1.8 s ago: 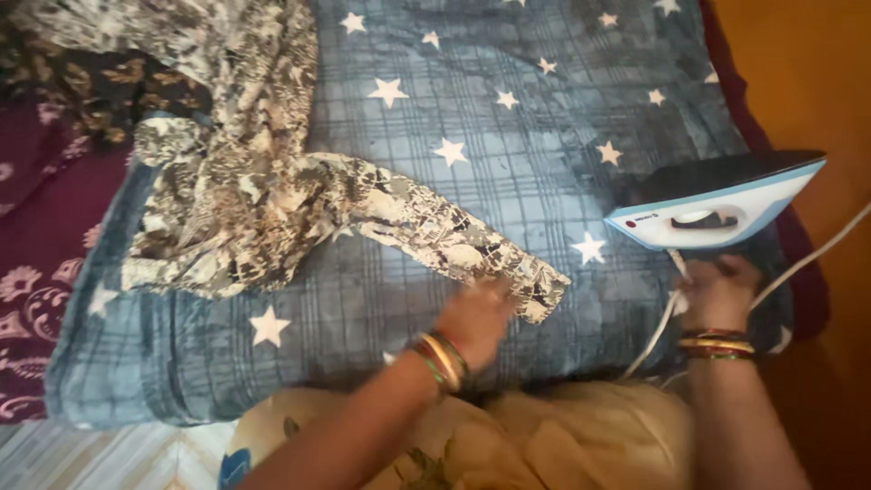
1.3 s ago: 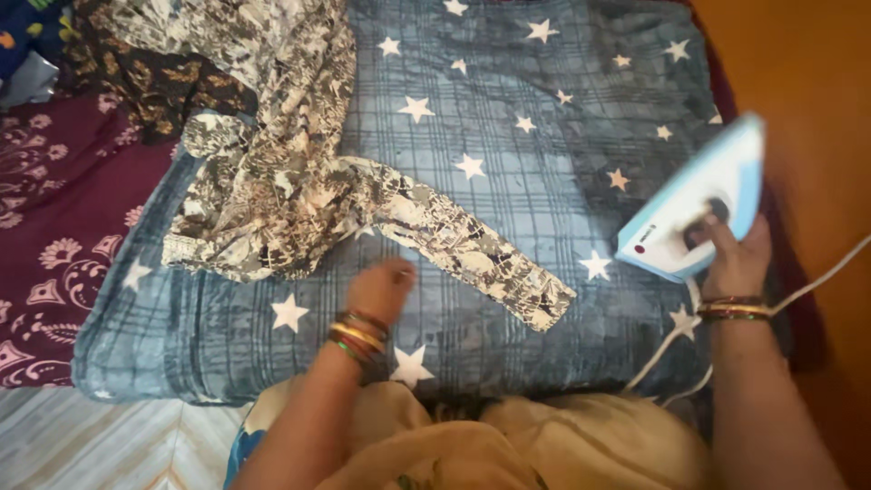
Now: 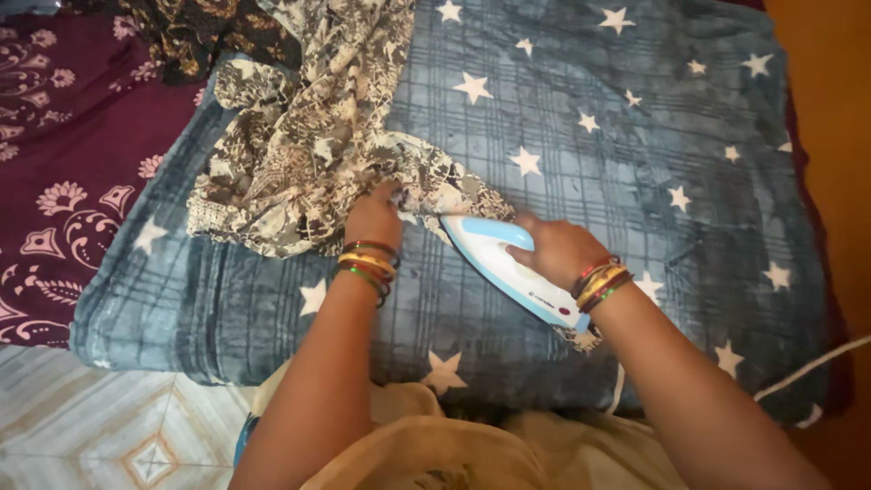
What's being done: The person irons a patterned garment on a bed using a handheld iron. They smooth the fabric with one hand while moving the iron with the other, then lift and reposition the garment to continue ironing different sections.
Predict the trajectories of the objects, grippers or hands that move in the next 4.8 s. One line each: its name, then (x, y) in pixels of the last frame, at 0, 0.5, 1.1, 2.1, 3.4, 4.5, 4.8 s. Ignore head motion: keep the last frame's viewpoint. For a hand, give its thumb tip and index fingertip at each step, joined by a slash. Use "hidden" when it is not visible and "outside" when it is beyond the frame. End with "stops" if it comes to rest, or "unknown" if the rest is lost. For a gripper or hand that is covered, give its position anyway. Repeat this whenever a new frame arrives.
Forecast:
blue and white iron: (514, 269) (496, 259) (469, 230) (486, 245) (563, 305) (566, 302) (568, 317)
cream and grey patterned garment: (333, 143) (325, 142) (320, 143) (301, 152) (309, 148) stops
left hand: (390, 202)/(396, 185) (396, 197)/(390, 195) (385, 189)/(385, 198) (385, 195)/(390, 197) (390, 202)/(393, 206) (406, 199)/(405, 203) (385, 193)/(389, 195)
right hand: (509, 250)/(517, 224) (491, 240)/(493, 214) (472, 204)/(483, 189) (487, 219)/(488, 197) (572, 289)/(566, 254) (576, 287)/(576, 261) (583, 306)/(582, 275)

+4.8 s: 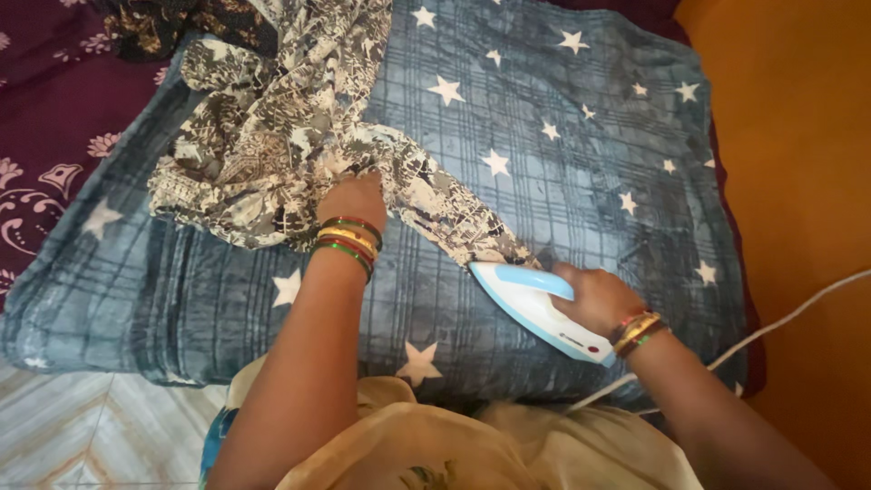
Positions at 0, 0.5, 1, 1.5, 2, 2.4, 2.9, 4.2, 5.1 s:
blue and white iron: (540, 310) (469, 251) (477, 261) (560, 322) (475, 232) (447, 187) (525, 275) (487, 267) (485, 209)
left hand: (368, 187)/(370, 190) (364, 186)/(361, 193) (356, 183)/(349, 186) (408, 197)/(408, 195) (402, 205)/(398, 202) (400, 201)/(397, 204) (399, 205)/(396, 205) (383, 188)/(389, 180) (413, 225)/(419, 206)
right hand: (555, 299)/(553, 272) (480, 233)/(482, 217) (484, 242)/(483, 221) (574, 309)/(579, 288) (488, 211)/(488, 193) (450, 159)/(464, 146) (539, 257)/(533, 233) (497, 250)/(494, 230) (494, 188)/(502, 175)

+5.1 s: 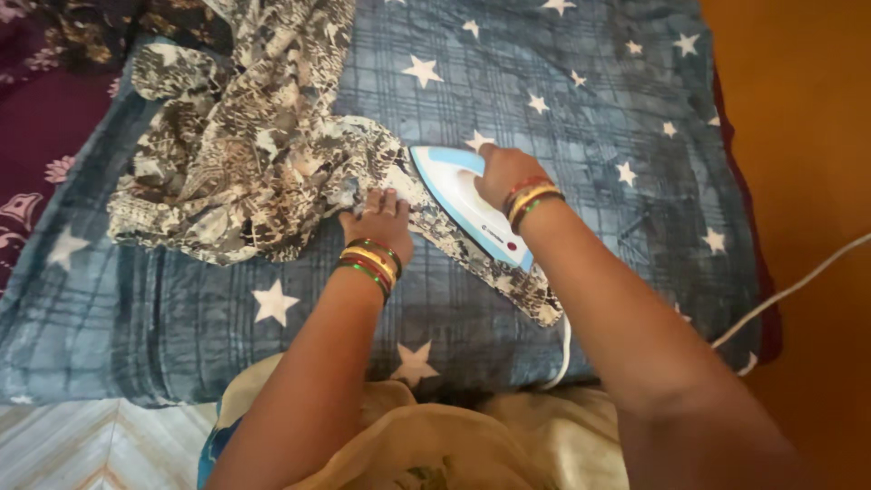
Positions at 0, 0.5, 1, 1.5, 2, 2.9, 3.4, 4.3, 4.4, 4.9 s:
blue and white iron: (470, 201) (551, 307) (531, 280) (539, 287) (742, 219) (734, 256) stops
cream and grey patterned garment: (272, 133) (267, 135) (274, 137) (275, 124) (282, 106) (288, 117) (304, 106) (395, 205) (402, 206) (403, 127)
left hand: (396, 225)/(402, 204) (394, 224)/(397, 199) (378, 210)/(376, 187) (371, 205)/(369, 180) (331, 170)/(328, 137) (286, 239)/(227, 201) (211, 257)/(188, 241) (514, 416)/(533, 403) (520, 414)/(529, 394) (284, 205)/(277, 206)
right hand: (477, 179)/(484, 165) (567, 299)/(565, 268) (548, 264)/(551, 245) (556, 277)/(551, 248) (732, 252)/(751, 226) (709, 293)/(734, 295) (636, 322)/(673, 309) (506, 392)/(507, 367) (515, 387)/(514, 368) (614, 177)/(617, 160)

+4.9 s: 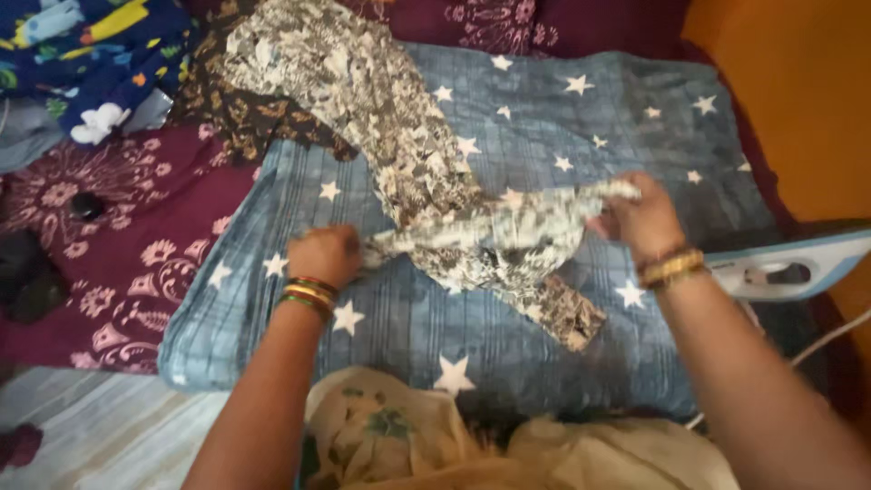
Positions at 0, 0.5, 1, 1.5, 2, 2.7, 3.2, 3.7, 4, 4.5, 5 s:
cream and grey patterned garment: (429, 177) (506, 51) (512, 170) (515, 188) (513, 186) (517, 184) (513, 192) (510, 189) (511, 190) (510, 181) (515, 191)
left hand: (350, 241)/(346, 242) (287, 14)/(282, 0) (341, 298)/(339, 294) (307, 264)/(287, 270) (310, 275)/(296, 274) (301, 295)/(299, 287) (319, 329)/(322, 322) (326, 351)/(316, 344) (322, 323)/(315, 334) (300, 282)/(307, 279) (319, 333)/(315, 322)
right hand: (608, 196)/(609, 182) (676, 34)/(683, 11) (561, 297)/(556, 287) (550, 286)/(553, 290) (545, 284)/(540, 283) (563, 278)/(553, 271) (557, 284)/(550, 284) (568, 279)/(564, 282) (562, 283)/(564, 291) (574, 262)/(564, 251) (563, 307)/(571, 261)

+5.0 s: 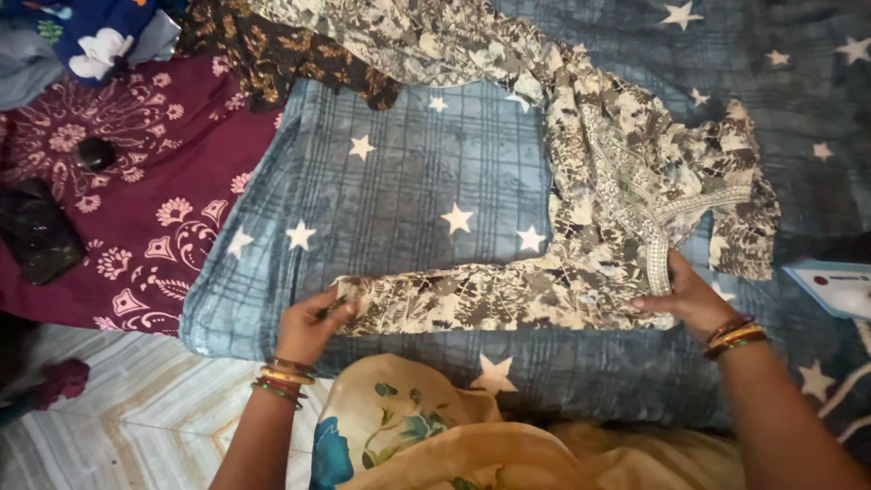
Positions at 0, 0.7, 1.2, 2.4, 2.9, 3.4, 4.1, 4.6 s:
cream and grey patterned garment: (599, 157) (586, 153) (585, 156) (571, 153) (571, 155) (569, 152) (582, 164) (605, 167)
left hand: (349, 307)/(346, 292) (342, 302)/(339, 287) (335, 300)/(325, 281) (344, 286)/(322, 269) (362, 300)/(320, 265) (362, 299)/(316, 269) (368, 304)/(306, 266) (388, 299)/(403, 269)
right hand: (635, 303)/(651, 246) (528, 288)/(517, 271) (502, 310)/(502, 264) (470, 302)/(455, 265) (461, 318)/(457, 256) (494, 303)/(498, 258) (537, 307)/(526, 270) (566, 311)/(553, 279)

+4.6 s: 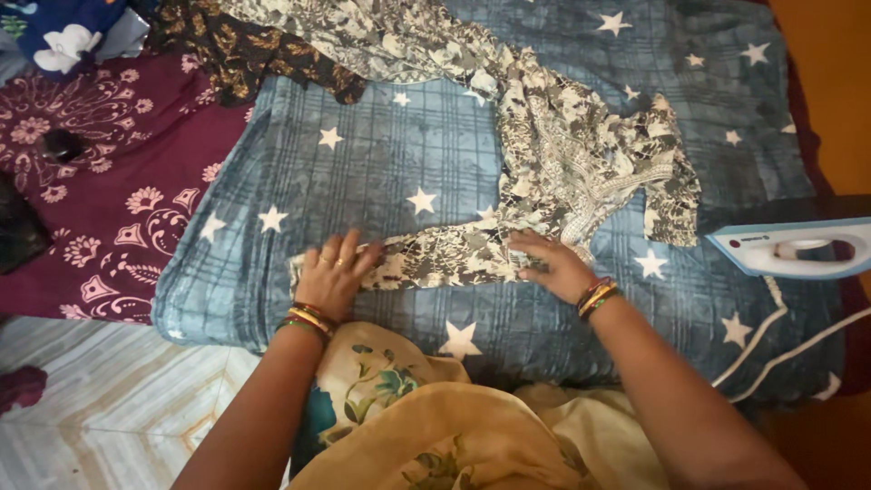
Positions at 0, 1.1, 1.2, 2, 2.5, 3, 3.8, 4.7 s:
blue and white iron: (797, 242) (797, 242) (797, 242) (797, 242) (797, 242) (797, 242) (797, 236) (497, 269)
left hand: (358, 268)/(372, 237) (420, 254)/(425, 244) (421, 256)/(425, 245) (423, 257)/(427, 248) (433, 274)/(427, 246) (444, 280)/(429, 243) (511, 303)/(511, 253) (457, 326)/(448, 302)
right hand: (522, 276)/(509, 247) (570, 258)/(579, 255) (571, 242)/(572, 234) (559, 247)/(556, 234) (568, 249)/(582, 237) (567, 284)/(601, 235) (804, 243)/(826, 224) (494, 249)/(512, 236)

